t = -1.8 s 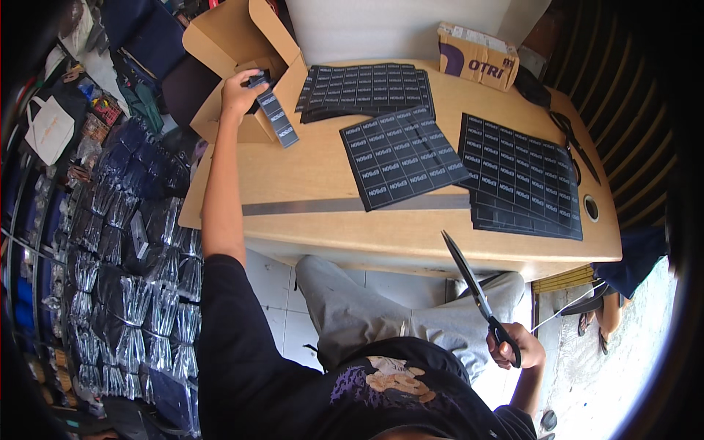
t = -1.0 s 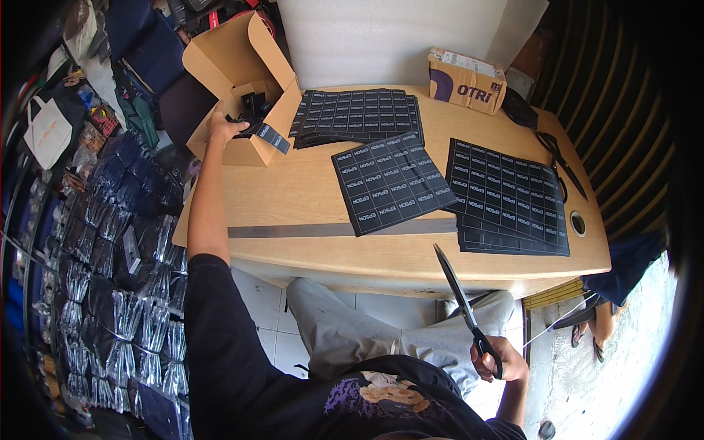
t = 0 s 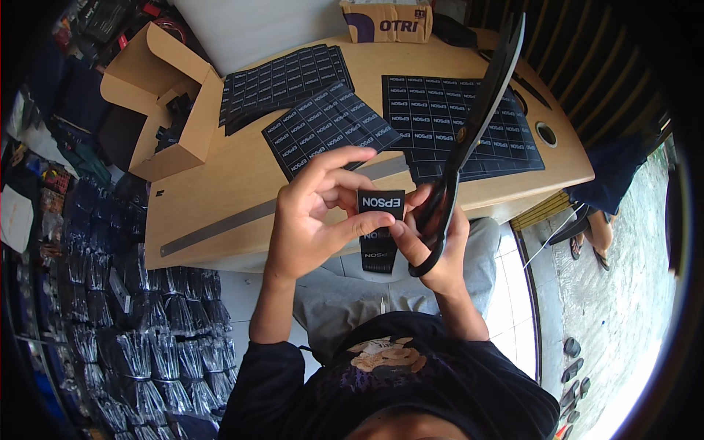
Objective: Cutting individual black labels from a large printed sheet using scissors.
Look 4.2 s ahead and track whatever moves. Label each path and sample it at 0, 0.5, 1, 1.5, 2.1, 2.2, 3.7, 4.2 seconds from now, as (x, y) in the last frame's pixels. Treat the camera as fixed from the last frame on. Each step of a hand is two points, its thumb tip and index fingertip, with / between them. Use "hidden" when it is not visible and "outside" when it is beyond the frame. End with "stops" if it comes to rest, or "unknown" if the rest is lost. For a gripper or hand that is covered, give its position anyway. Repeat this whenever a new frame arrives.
large black-handled scissors: (462, 148) (464, 167) (458, 277) (443, 290) (432, 289) stops
strip of black EPSON labels: (380, 225) (374, 214) (353, 252) (353, 288) (359, 289) (359, 289) stops
left hand: (387, 228)/(374, 167) (379, 243)/(379, 215) (355, 248)/(354, 203) (357, 289)/(376, 244) (366, 297)/(386, 250) (366, 297)/(386, 249) (367, 294)/(385, 248) (367, 289)/(386, 245)
right hand: (391, 227)/(410, 201) (418, 256)/(428, 228) (486, 341)/(471, 310) (503, 341)/(469, 321) (498, 339)/(466, 322) (498, 338)/(466, 322) (494, 331)/(469, 321) (491, 323)/(485, 324)

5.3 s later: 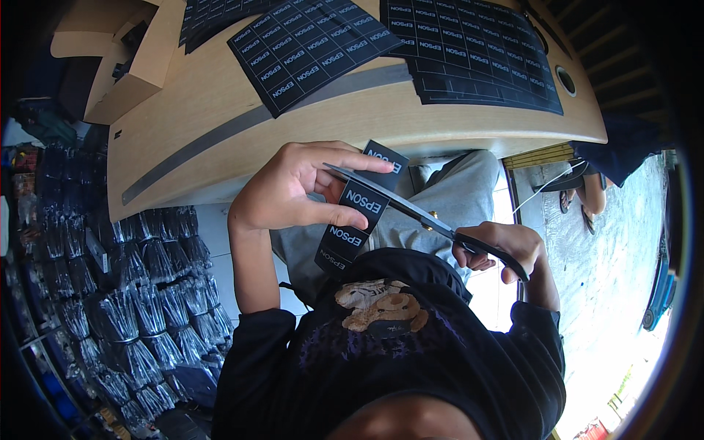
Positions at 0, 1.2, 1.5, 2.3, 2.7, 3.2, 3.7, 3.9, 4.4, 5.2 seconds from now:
strip of black EPSON labels: (355, 217) (357, 215) (357, 215) (357, 215) (356, 216) (356, 215) (355, 216) (354, 217) (312, 182) (136, 66)
left hand: (358, 227)/(385, 168) (361, 225)/(385, 167) (359, 226)/(385, 168) (361, 226)/(386, 165) (360, 226)/(385, 161) (356, 225)/(382, 161) (356, 226)/(382, 161) (353, 226)/(381, 161) (315, 176)/(324, 110) (127, 62)/(116, 55)

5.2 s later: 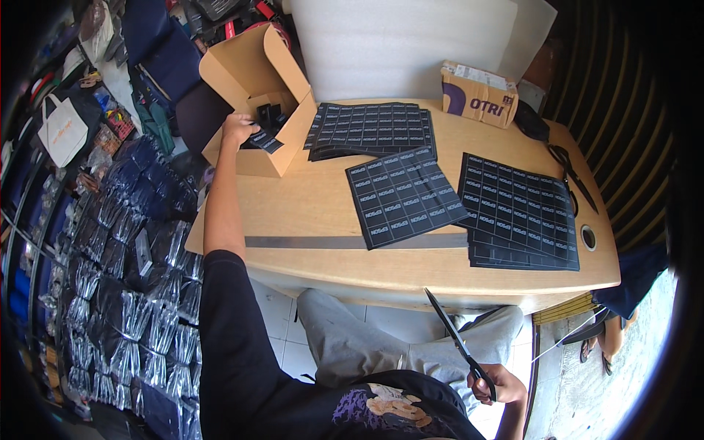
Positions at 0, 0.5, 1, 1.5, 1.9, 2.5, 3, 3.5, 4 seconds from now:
large black-handled scissors: (462, 348) (462, 342) (459, 340) (459, 340) (470, 330) (507, 242) (521, 247) (504, 258) (463, 353)
strip of black EPSON labels: (262, 140) (259, 139) (260, 140) (260, 139) (264, 123) (421, 294) (436, 282) (414, 293) (372, 310)
left hand: (257, 131)/(249, 118) (253, 141)/(250, 130) (253, 144)/(246, 128) (252, 145)/(247, 129) (269, 116)/(261, 102) (429, 279)/(425, 241) (439, 300)/(424, 257) (416, 305)/(418, 275) (374, 321)/(382, 282)
right hand: (477, 382)/(469, 388) (474, 377)/(466, 382) (471, 375)/(463, 382) (469, 376)/(464, 381) (463, 387)/(463, 376) (433, 304)/(462, 282) (451, 282)/(473, 274) (465, 329)/(473, 300) (479, 414)/(472, 377)

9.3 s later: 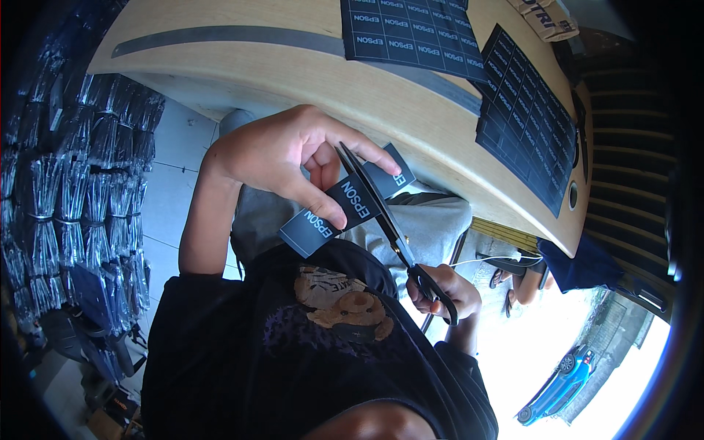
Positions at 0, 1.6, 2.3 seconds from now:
large black-handled scissors: (400, 242) (413, 243) (412, 225)
strip of black EPSON labels: (333, 213) (333, 158) outside
single black EPSON label: (389, 170) (409, 83) hidden
left hand: (335, 225)/(387, 172) (353, 166)/(399, 75) unknown
right hand: (432, 312)/(414, 300) (447, 312)/(412, 302) (438, 292)/(405, 283)

